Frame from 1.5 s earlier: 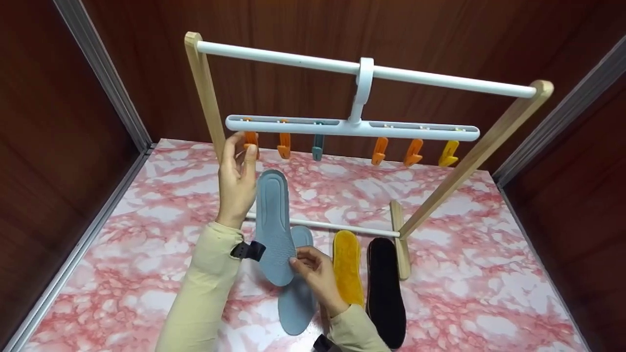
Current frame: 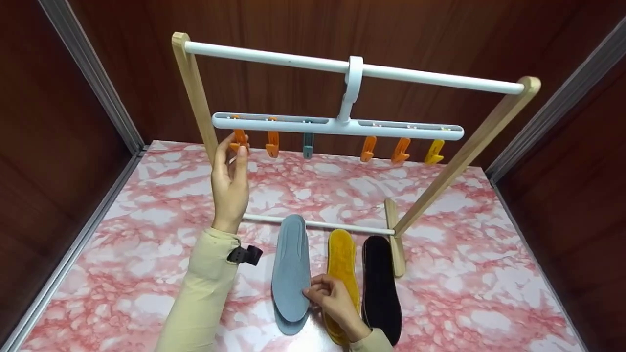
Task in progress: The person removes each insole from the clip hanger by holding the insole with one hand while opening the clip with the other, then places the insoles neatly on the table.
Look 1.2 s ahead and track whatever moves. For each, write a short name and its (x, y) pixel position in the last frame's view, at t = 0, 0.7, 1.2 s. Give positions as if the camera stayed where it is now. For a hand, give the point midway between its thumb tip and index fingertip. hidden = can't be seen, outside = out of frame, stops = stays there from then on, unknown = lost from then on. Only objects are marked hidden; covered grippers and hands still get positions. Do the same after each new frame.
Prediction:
left hand: (245, 139) (251, 149) (252, 163)

